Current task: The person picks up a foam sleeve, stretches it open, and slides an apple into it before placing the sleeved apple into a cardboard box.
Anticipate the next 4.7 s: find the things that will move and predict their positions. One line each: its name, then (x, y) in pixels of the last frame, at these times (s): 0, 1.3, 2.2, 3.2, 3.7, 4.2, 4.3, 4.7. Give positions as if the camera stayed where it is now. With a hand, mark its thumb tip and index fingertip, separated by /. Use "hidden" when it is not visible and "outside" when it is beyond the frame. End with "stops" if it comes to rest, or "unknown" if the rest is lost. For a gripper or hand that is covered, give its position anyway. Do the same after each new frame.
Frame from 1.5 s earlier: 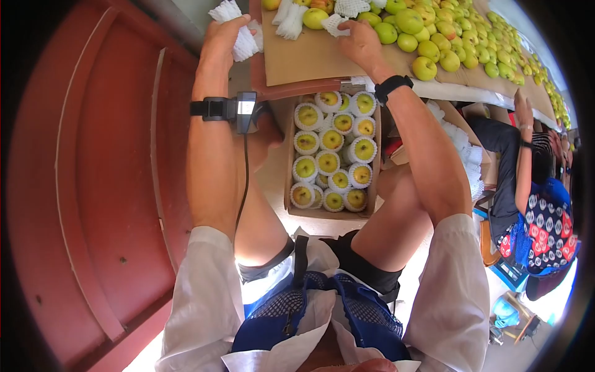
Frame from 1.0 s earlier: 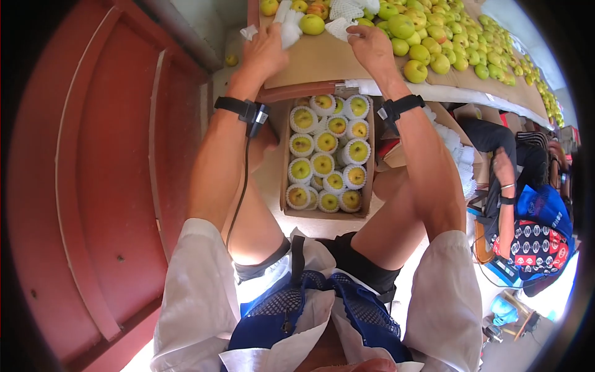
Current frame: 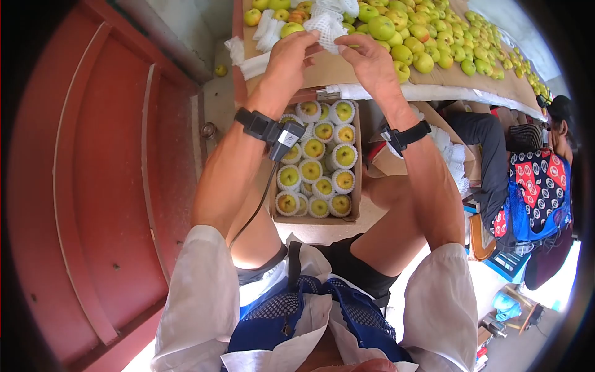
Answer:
white foam net sleeve: (326, 31) (331, 37) (329, 44) (350, 55) (341, 47) (321, 32) (325, 37) (337, 36)
left hand: (315, 33)/(320, 36) (311, 34)/(327, 31) (313, 38)/(318, 36) (332, 51)/(347, 50) (334, 44)/(338, 28) (321, 37)/(315, 27) (320, 38)/(315, 28) (326, 48)/(324, 32)
right hand: (341, 49)/(338, 43) (354, 41)/(345, 30) (352, 43)/(347, 31) (377, 39)/(367, 34) (366, 38)/(351, 34) (329, 51)/(341, 45) (329, 58)/(343, 55) (347, 45)/(347, 55)

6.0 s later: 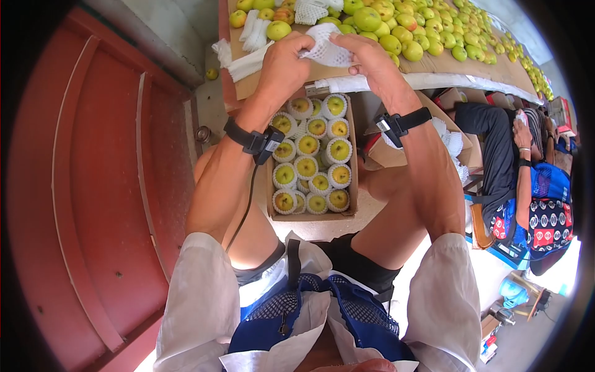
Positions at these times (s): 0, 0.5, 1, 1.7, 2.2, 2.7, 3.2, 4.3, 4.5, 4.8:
white foam net sleeve: (326, 46) (336, 56) (336, 59) (333, 70) (337, 37) (321, 48) (318, 55) (312, 47) (313, 46) (299, 49)
left hand: (304, 57)/(313, 46) (298, 45)/(309, 29) (325, 49)/(323, 37) (320, 52)/(321, 43) (338, 51)/(342, 55) (320, 46)/(323, 40) (319, 51)/(325, 50) (306, 30)/(321, 29) (308, 28)/(327, 31) (287, 26)/(303, 33)
right hand: (337, 39)/(331, 43) (345, 43)/(339, 35) (342, 43)/(338, 37) (339, 54)/(334, 46) (354, 34)/(355, 32) (330, 42)/(332, 36) (328, 54)/(331, 41) (320, 48)/(317, 49) (314, 59)/(309, 63) (300, 75)/(301, 75)

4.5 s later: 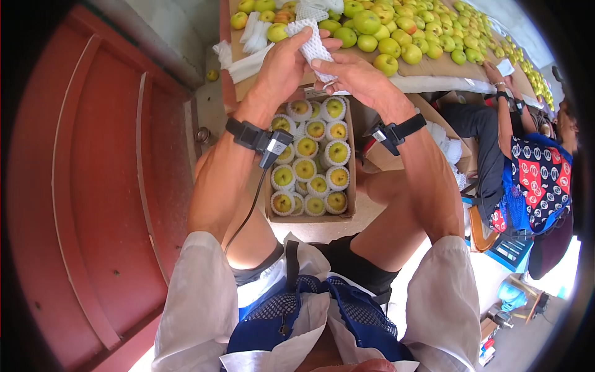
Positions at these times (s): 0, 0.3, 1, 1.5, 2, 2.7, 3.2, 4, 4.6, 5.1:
white foam net sleeve: (313, 49) (299, 52) (280, 69) (289, 59) (299, 51) (312, 49) (318, 53) (340, 52) (324, 51) (333, 52)
left hand: (309, 31)/(327, 34) (289, 29)/(304, 36) (264, 28)/(272, 37) (272, 28)/(284, 32) (298, 49)/(307, 38) (300, 49)/(307, 32) (309, 53)/(316, 39) (313, 57)/(339, 43) (323, 48)/(324, 46) (326, 47)/(330, 47)
right hand: (314, 62)/(309, 65) (300, 77)/(301, 77) (277, 83)/(280, 97) (296, 66)/(297, 71) (312, 62)/(313, 60) (342, 60)/(334, 63) (332, 50)/(327, 55) (349, 51)/(340, 52) (338, 53)/(337, 47) (342, 46)/(337, 47)

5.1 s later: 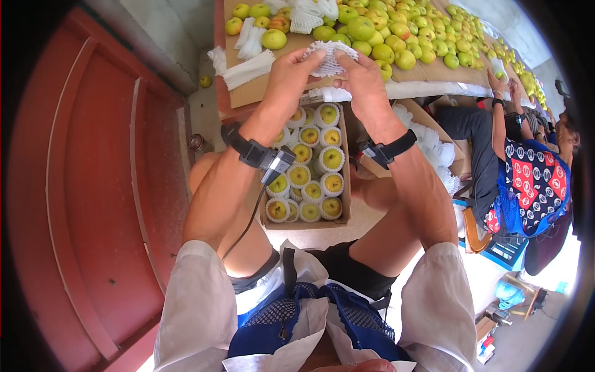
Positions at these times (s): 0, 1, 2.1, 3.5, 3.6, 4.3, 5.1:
white foam net sleeve: (329, 59) (333, 50) (325, 60) (319, 65) (320, 59) (328, 66) (338, 69)
left hand: (322, 54)/(326, 54) (309, 48)/(316, 45) (314, 54)/(323, 55) (301, 57)/(299, 48) (304, 58)/(301, 49) (318, 67)/(312, 55) (315, 57)/(330, 59)
right hand: (338, 53)/(333, 54) (362, 41)/(350, 38) (339, 51)/(332, 55) (337, 49)/(330, 49) (341, 47)/(334, 44) (346, 51)/(336, 41) (348, 46)/(335, 42)

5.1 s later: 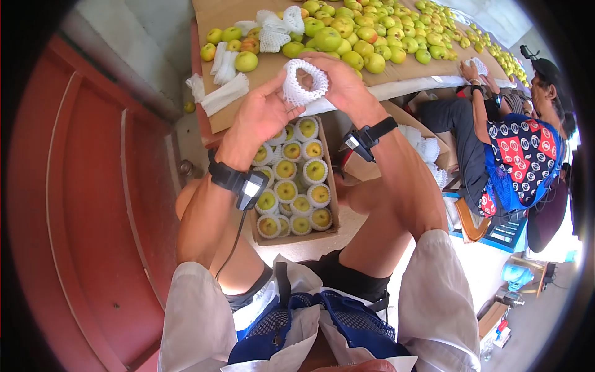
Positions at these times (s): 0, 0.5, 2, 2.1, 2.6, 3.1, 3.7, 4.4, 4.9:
white foam net sleeve: (304, 82) (255, 65) (209, 69) (212, 70) (215, 70) (223, 69) (230, 68) (239, 69) (248, 55)
large green apple: (327, 39) (327, 39) (289, 69) (286, 80) (293, 82) stops
left hand: (280, 73)/(295, 73) (234, 57)/(239, 47) (185, 65)/(196, 53) (187, 65)/(197, 54) (189, 64)/(202, 55) (199, 63)/(211, 52) (206, 62)/(216, 51) (230, 63)/(231, 55) (212, 64)/(223, 60)
right hand: (310, 58)/(299, 56) (365, 44)/(369, 42) (288, 60)/(289, 64) (282, 70)/(286, 74) (287, 70)/(299, 70) (291, 70)/(301, 72) (305, 59)/(311, 60) (246, 73)/(256, 65) (267, 55)/(269, 55)

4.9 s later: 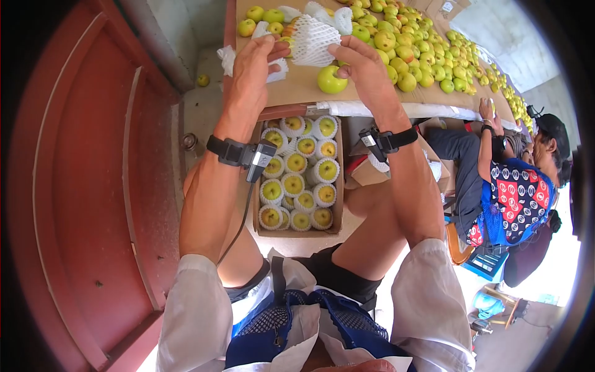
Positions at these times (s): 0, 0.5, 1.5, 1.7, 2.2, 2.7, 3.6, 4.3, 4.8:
white foam net sleeve: (313, 42) (321, 50) (321, 55) (331, 47) (335, 56) (341, 61) (342, 73) (332, 76) (332, 78)
left hand: (270, 38)/(279, 38) (293, 41)/(307, 39) (316, 53)/(314, 51) (301, 40)/(303, 39) (303, 40)/(318, 42) (329, 43)/(339, 41) (332, 55)/(336, 59) (323, 57)/(323, 64) (316, 60)/(310, 68)
right hand: (334, 49)/(334, 49) (338, 44)/(330, 43) (335, 49)/(328, 51) (351, 47)/(341, 48) (362, 50)/(345, 43) (359, 50)/(350, 51) (354, 64)/(351, 66) (346, 63)/(350, 67) (349, 61)/(352, 66)

